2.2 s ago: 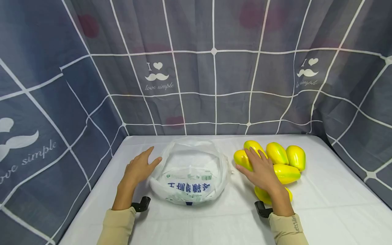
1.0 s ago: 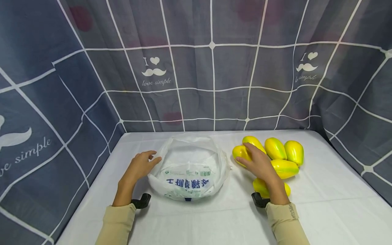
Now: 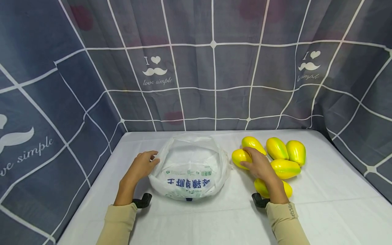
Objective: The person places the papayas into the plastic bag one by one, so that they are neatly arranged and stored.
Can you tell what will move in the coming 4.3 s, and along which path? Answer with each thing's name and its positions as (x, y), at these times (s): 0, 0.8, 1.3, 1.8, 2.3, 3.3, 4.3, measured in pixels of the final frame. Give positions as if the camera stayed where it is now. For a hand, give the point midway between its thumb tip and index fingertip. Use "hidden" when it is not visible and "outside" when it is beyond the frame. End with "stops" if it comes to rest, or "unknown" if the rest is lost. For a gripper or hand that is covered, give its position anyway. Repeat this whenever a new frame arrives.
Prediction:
yellow papaya: (242, 159) (241, 158) (241, 158) (240, 158) (240, 154) (225, 152) (189, 149)
right hand: (243, 156) (243, 156) (241, 157) (241, 156) (241, 153) (224, 153) (189, 151)

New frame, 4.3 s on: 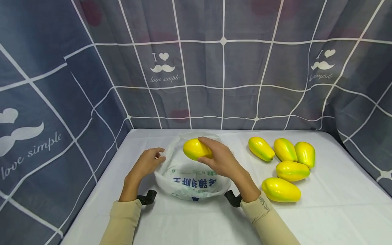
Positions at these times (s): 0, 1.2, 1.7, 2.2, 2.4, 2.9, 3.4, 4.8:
yellow papaya: (197, 149) (183, 149) (184, 150) (184, 152) (184, 152) (184, 151) (185, 151) (188, 151)
right hand: (197, 150) (183, 148) (184, 149) (184, 152) (185, 151) (184, 151) (187, 150) (232, 170)

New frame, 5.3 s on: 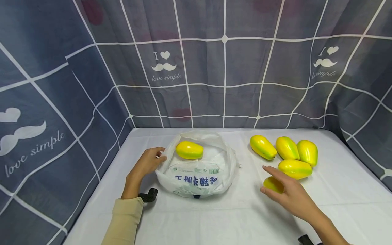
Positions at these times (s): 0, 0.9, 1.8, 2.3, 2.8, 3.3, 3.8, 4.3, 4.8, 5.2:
yellow papaya: (280, 187) (282, 188) (281, 189) (281, 189) (281, 189) (281, 189) (282, 191) (279, 188) (274, 183) (267, 179)
right hand: (261, 179) (280, 187) (279, 188) (279, 188) (279, 188) (280, 186) (280, 189) (280, 186) (274, 182) (268, 178)

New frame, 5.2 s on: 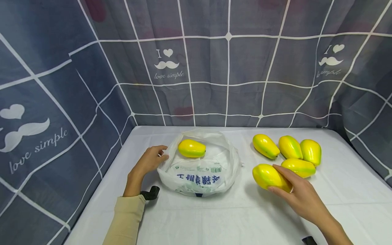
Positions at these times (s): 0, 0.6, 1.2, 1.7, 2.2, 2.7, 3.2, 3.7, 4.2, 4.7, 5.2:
yellow papaya: (271, 178) (251, 169) (233, 168) (221, 165) (204, 161) (195, 157) (187, 153) (187, 156) stops
right hand: (271, 178) (251, 169) (233, 168) (220, 165) (203, 161) (194, 156) (188, 153) (188, 155) stops

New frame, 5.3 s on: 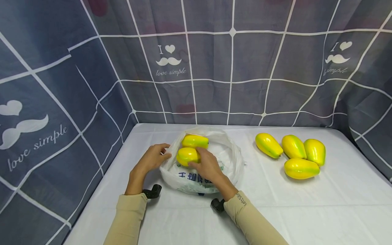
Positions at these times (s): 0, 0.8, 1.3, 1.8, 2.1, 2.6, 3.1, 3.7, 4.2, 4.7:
right hand: (190, 157) (190, 157) (192, 157) (202, 157) (212, 158) (232, 157) (250, 159) (277, 160) (292, 161) (293, 165)

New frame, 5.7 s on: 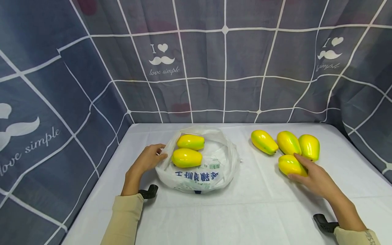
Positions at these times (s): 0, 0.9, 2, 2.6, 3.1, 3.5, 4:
yellow papaya: (293, 166) hidden (292, 167) (274, 172) (261, 178) (252, 176) (230, 169)

